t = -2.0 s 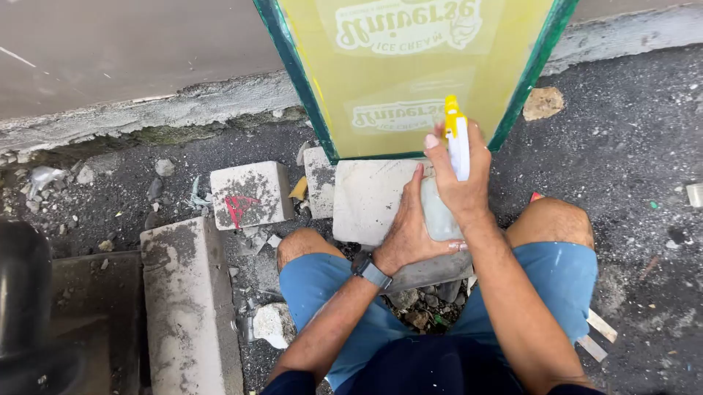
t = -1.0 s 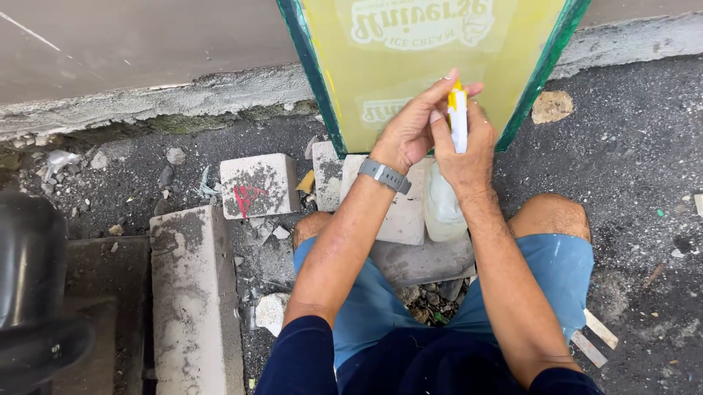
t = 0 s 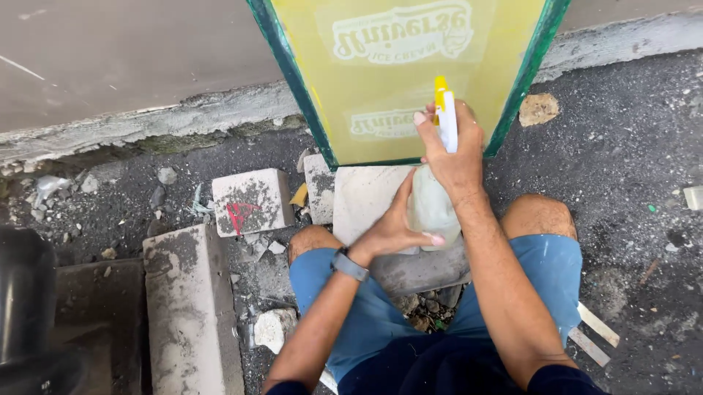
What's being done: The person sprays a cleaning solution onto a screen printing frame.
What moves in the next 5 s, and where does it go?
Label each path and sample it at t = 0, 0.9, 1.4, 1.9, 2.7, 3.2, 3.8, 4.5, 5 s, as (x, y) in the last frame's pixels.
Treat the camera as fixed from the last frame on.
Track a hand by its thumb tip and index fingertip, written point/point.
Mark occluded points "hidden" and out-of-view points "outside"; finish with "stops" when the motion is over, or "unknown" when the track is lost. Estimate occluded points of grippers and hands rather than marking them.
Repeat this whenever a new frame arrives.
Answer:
translucent spray bottle with white and yellow trigger: (438, 179) (444, 169) (460, 166) (473, 161) (474, 152) stops
left hand: (441, 242)/(415, 166) (460, 225)/(425, 158) (477, 222)/(441, 151) (492, 216)/(453, 145) (491, 209)/(456, 142) (491, 207)/(458, 143) stops
right hand: (424, 115)/(431, 117) (427, 98)/(438, 103) (446, 95)/(456, 98) (457, 82)/(466, 86) (459, 76)/(467, 79) (459, 78)/(468, 86) (456, 73)/(464, 82) stops

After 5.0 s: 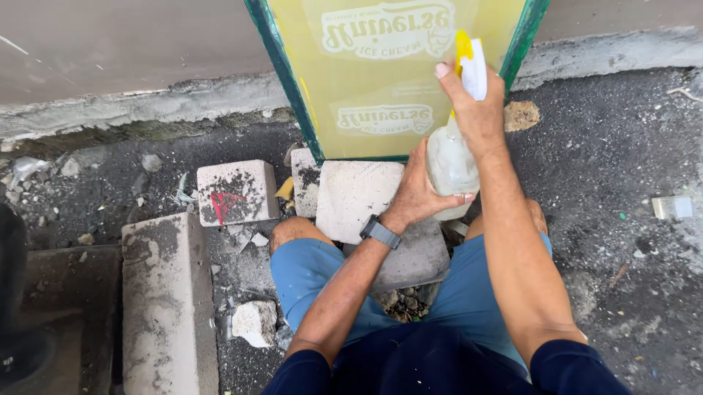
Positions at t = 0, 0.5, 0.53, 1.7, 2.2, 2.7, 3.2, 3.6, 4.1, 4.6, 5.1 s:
translucent spray bottle with white and yellow trigger: (454, 143) (454, 141) (453, 142) (450, 136) (411, 161) (434, 157) (442, 150) (414, 155) (424, 147) (439, 143) (442, 145)
left hand: (471, 199)/(439, 133) (468, 199)/(438, 135) (469, 199)/(438, 136) (470, 194)/(438, 128) (440, 145)/(393, 83) (457, 117)/(430, 74) (490, 79)/(460, 61) (438, 92)/(417, 98) (461, 86)/(432, 66) (483, 81)/(454, 84) (489, 79)/(457, 82)
right hand: (441, 67)/(447, 72) (440, 71)/(448, 76) (440, 70)/(449, 75) (434, 65)/(445, 71) (366, 142)/(405, 78) (423, 223)/(463, 139) (422, 214)/(462, 137) (409, 216)/(438, 136) (410, 210)/(448, 133) (419, 206)/(461, 129) (422, 206)/(464, 128)

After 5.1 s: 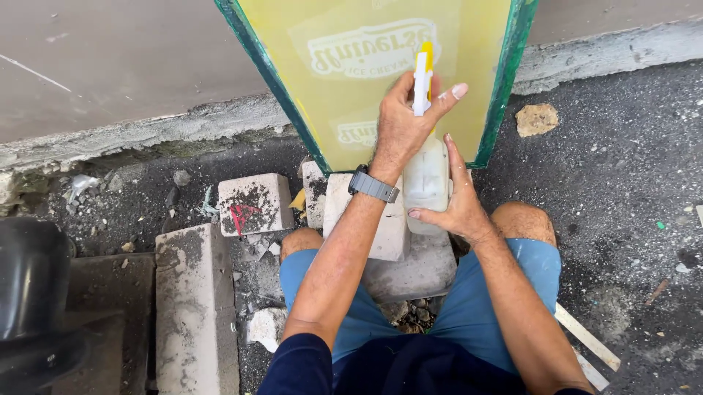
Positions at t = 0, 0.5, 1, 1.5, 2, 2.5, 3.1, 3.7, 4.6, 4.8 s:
left hand: (460, 91)/(434, 94) (458, 95)/(432, 91) (461, 98)/(436, 101) (464, 98)/(436, 92) (458, 97)/(434, 96) (459, 102)/(436, 106) (458, 104)/(435, 105) (464, 101)/(435, 85) (460, 102)/(433, 88) (456, 106)/(435, 100)

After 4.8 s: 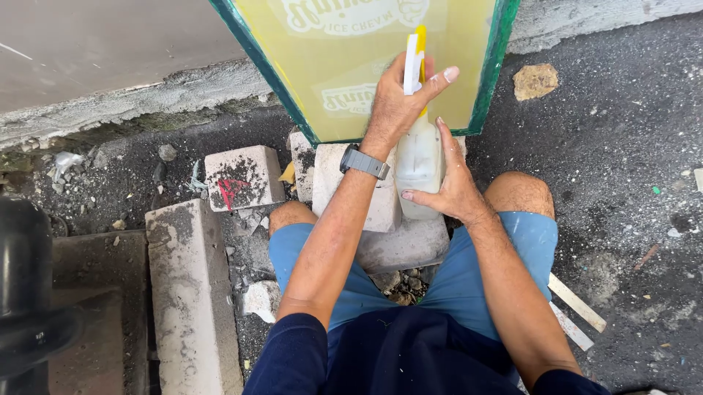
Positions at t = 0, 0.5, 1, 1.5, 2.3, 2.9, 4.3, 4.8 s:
translucent spray bottle with white and yellow trigger: (418, 137) (418, 137) (418, 139) (418, 140) (418, 139) (416, 143) (432, 140) (431, 139)
left hand: (451, 75)/(429, 70) (449, 76)/(426, 63) (445, 78)/(425, 80) (446, 79)/(426, 84) (453, 76)/(427, 60) (439, 80)/(418, 89) (451, 196)/(418, 130) (448, 196)/(414, 130)
right hand: (408, 196)/(441, 122) (408, 196)/(442, 122) (407, 197)/(440, 122) (408, 197)/(441, 121) (408, 198)/(441, 124) (409, 198)/(438, 122) (407, 64)/(421, 72) (414, 65)/(425, 69)

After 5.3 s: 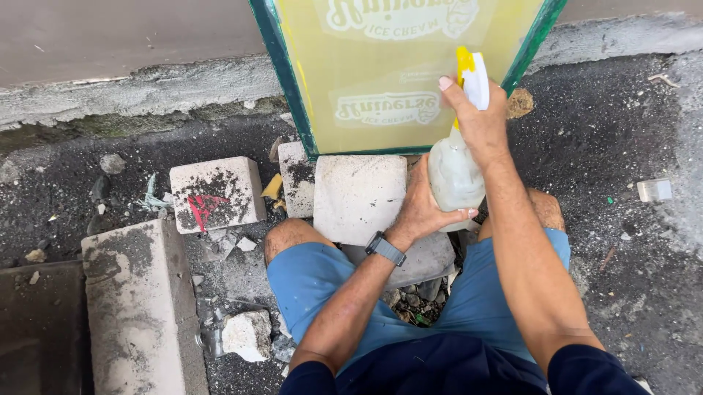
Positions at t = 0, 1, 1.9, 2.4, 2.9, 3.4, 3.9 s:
translucent spray bottle with white and yellow trigger: (457, 157) (456, 154) (450, 148) stops
left hand: (473, 215)/(439, 149) (472, 212)/(435, 147) (466, 208)/(428, 143) stops
right hand: (442, 82)/(448, 80) (445, 81)/(449, 79) (443, 78)/(446, 80) (441, 78)/(444, 78) (434, 79)/(439, 77) (430, 81)/(435, 78) (427, 81)/(435, 81)

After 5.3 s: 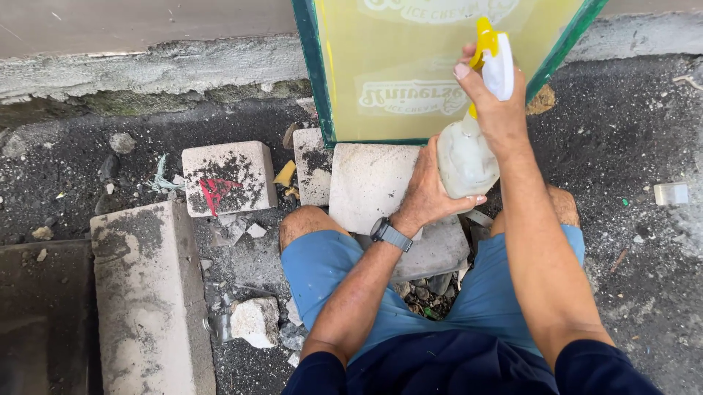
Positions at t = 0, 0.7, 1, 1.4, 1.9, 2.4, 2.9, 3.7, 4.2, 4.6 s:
right hand: (463, 67)/(468, 66) (458, 70)/(478, 27) (461, 66)/(476, 35) (456, 65)/(474, 37) (451, 70)/(472, 38) (448, 73)/(469, 40) (454, 68)/(474, 41) (446, 75)/(458, 79) stops

